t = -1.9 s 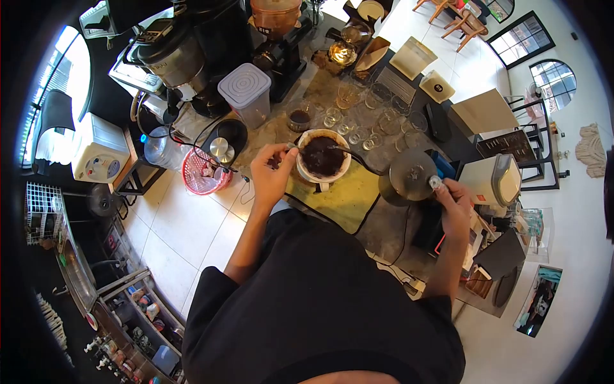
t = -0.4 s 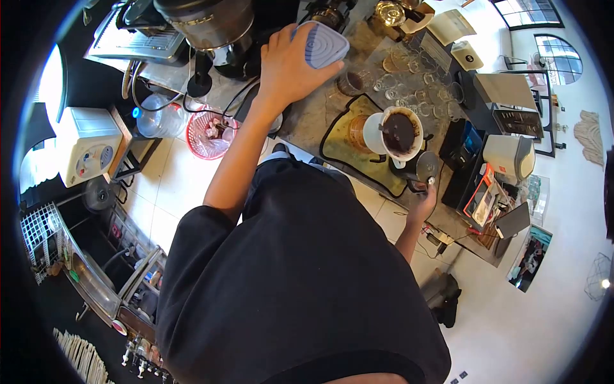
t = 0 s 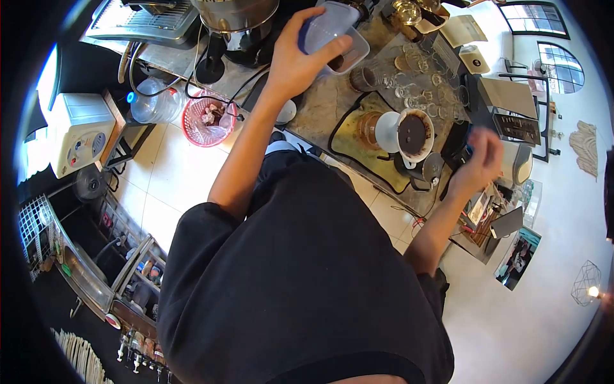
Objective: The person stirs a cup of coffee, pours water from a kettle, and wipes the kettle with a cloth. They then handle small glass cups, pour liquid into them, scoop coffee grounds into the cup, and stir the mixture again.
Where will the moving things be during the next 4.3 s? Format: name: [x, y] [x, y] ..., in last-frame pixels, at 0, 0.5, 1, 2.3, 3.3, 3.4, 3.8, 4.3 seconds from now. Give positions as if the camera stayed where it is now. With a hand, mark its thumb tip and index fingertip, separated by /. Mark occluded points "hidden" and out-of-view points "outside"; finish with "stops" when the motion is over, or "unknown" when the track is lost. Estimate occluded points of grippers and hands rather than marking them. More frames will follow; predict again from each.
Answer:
blue plastic container lid: [327, 28] [296, 34] [284, 40] [283, 41] [286, 41] [285, 41] [290, 40] [298, 40]
long metal spoon: hidden hidden hidden [333, 40] [337, 43] [339, 42] [353, 39] [386, 43]
left hand: [351, 50]/[326, 15] [298, 39]/[297, 19] [267, 44]/[281, 22] [261, 43]/[284, 26] [268, 41]/[283, 23] [268, 42]/[283, 24] unknown
right hand: [480, 137]/[479, 135] [338, 51]/[336, 48] [317, 57]/[313, 49] [347, 32]/[350, 42] [353, 35]/[355, 48] [357, 33]/[358, 47] [368, 32]/[369, 45] [416, 48]/[409, 59]

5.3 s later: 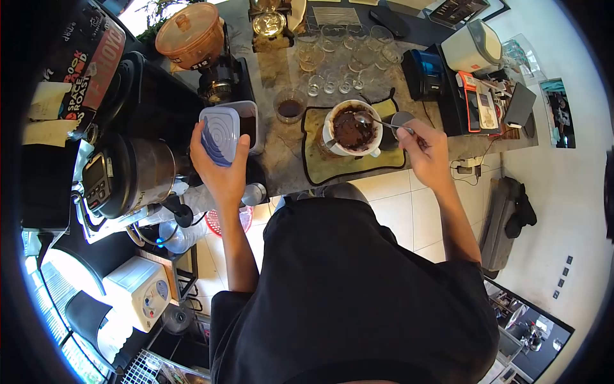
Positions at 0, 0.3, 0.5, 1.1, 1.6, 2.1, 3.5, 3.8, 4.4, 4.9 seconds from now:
blue plastic container lid: [220, 134] [213, 138] [217, 137] [213, 139] [232, 128] [234, 127] [227, 117] stops
long metal spoon: [382, 122] [393, 114] [317, 105] [259, 95] hidden hidden hidden hidden hidden hidden
metal spoon: [332, 143] [332, 143] [332, 143] [332, 143] [332, 143] [380, 119] [376, 124] [376, 112] [364, 108] [366, 101]
left hand: [245, 137]/[202, 122] [240, 139]/[198, 126] [242, 139]/[200, 126] [239, 139]/[200, 129] [257, 133]/[215, 115] [264, 125]/[228, 111] [248, 110]/[212, 108] [248, 110]/[213, 102] [248, 102]/[213, 93] [249, 100]/[209, 97]
right hand: [401, 132]/[402, 137] [406, 127]/[408, 131] [345, 108]/[351, 109] [262, 78]/[277, 87] [339, 146]/[332, 136] [372, 124]/[380, 120] [371, 119]/[377, 116] [365, 114]/[374, 109] [359, 117]/[367, 111] [362, 107]/[371, 103]

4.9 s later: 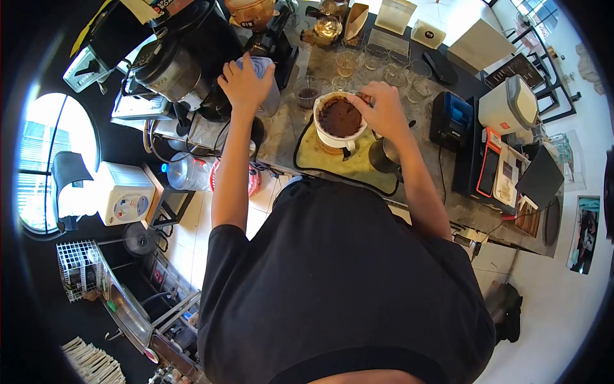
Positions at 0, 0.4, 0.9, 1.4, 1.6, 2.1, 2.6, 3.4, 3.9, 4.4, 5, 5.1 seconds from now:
metal spoon: [362, 99] [363, 102] [363, 102] [363, 102] [363, 102] [363, 102] [357, 74] [317, 52] stops
white coffee dripper with filter: [340, 118] [340, 118] [340, 118] [340, 118] [341, 117] [341, 117] [338, 96] [307, 73] stops
glass coffee server with black handle: [330, 145] [330, 145] [330, 145] [330, 145] [330, 145] [330, 145] [330, 145] [335, 137] [332, 129] [405, 95] [413, 105] [412, 104]
left hand: [272, 66]/[247, 52] [292, 104]/[290, 91] [308, 138]/[312, 121] [310, 140]/[311, 123] [309, 142]/[309, 126] [309, 132]/[307, 117] [310, 142]/[308, 126] [336, 151]/[330, 118] [336, 143]/[328, 109] [408, 112]/[397, 73] [407, 128]/[398, 99] [405, 123]/[399, 99]
right hand: [351, 97]/[365, 100] [374, 108]/[377, 104] [358, 151]/[357, 142] [353, 145]/[346, 148] [354, 143]/[346, 147] [354, 140]/[346, 150] [361, 116]/[351, 128] [329, 81]/[323, 91] [366, 117]/[366, 116] [429, 110]/[420, 121] [432, 104]/[433, 118] [428, 102]/[430, 116]

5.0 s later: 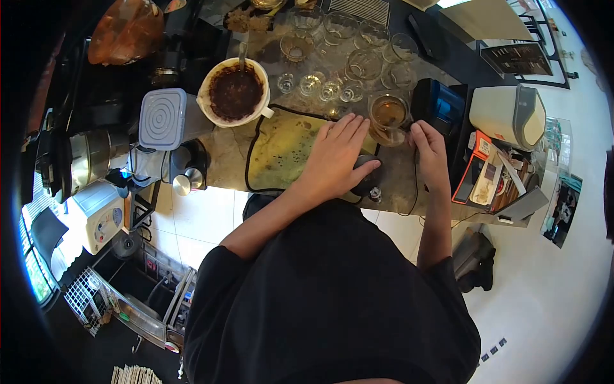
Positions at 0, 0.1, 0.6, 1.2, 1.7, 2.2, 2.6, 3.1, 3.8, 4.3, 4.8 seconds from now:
glass coffee server with black handle: [389, 116] [386, 115] [382, 115] [384, 114] [382, 116] [379, 115] [373, 113] [370, 108] [370, 107] stops
left hand: [375, 163]/[366, 119] [373, 160]/[368, 123] [308, 138]/[306, 138] [317, 151]/[329, 125] [321, 154]/[332, 132] [313, 145]/[328, 132] [318, 154]/[340, 122] [325, 164]/[341, 124] stops
right hand: [415, 125]/[413, 142] [409, 121]/[410, 137] [396, 107]/[401, 125] [394, 101]/[402, 121] [405, 112]/[408, 129] [407, 113]/[411, 131] [394, 106]/[401, 125] [383, 98]/[394, 117] [381, 93]/[390, 113] [381, 91]/[391, 111] [388, 90]/[396, 112]

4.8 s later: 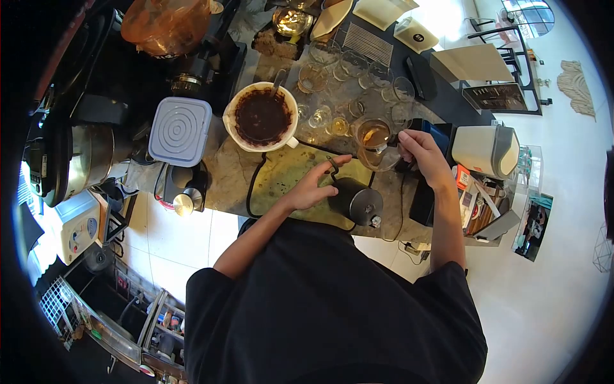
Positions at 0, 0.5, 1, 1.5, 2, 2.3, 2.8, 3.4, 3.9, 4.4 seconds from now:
glass coffee server with black handle: [375, 141] [370, 135] [363, 129] [365, 130] [365, 129] [363, 128] [358, 127] [339, 115] stops
left hand: [333, 192]/[347, 158] [331, 193]/[346, 151] [330, 193]/[345, 154] [326, 192]/[343, 153] [327, 190]/[343, 153] [327, 190]/[342, 152] [325, 192]/[341, 150] [323, 193]/[335, 144] stops
right hand: [400, 133]/[404, 152] [391, 124]/[397, 144] [376, 117]/[384, 134] [374, 119]/[374, 125] [373, 115]/[376, 123] [374, 114]/[379, 127] [376, 111]/[384, 128] [344, 100]/[348, 104] [340, 102]/[344, 102] [336, 103]/[345, 107]

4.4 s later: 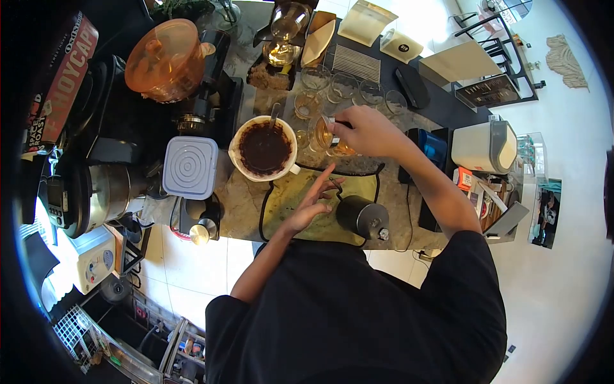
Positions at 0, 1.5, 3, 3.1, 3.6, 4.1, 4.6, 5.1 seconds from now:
glass coffee server with black handle: [331, 136] [344, 102] [335, 91] [335, 90] [338, 85] [339, 80] [341, 77] [338, 81]
right hand: [330, 128]/[340, 130] [335, 88]/[350, 95] [326, 93]/[337, 90] [327, 92]/[337, 88] [328, 94]/[339, 92] [329, 97]/[342, 95] [331, 100]/[341, 97] [328, 113]/[341, 110]

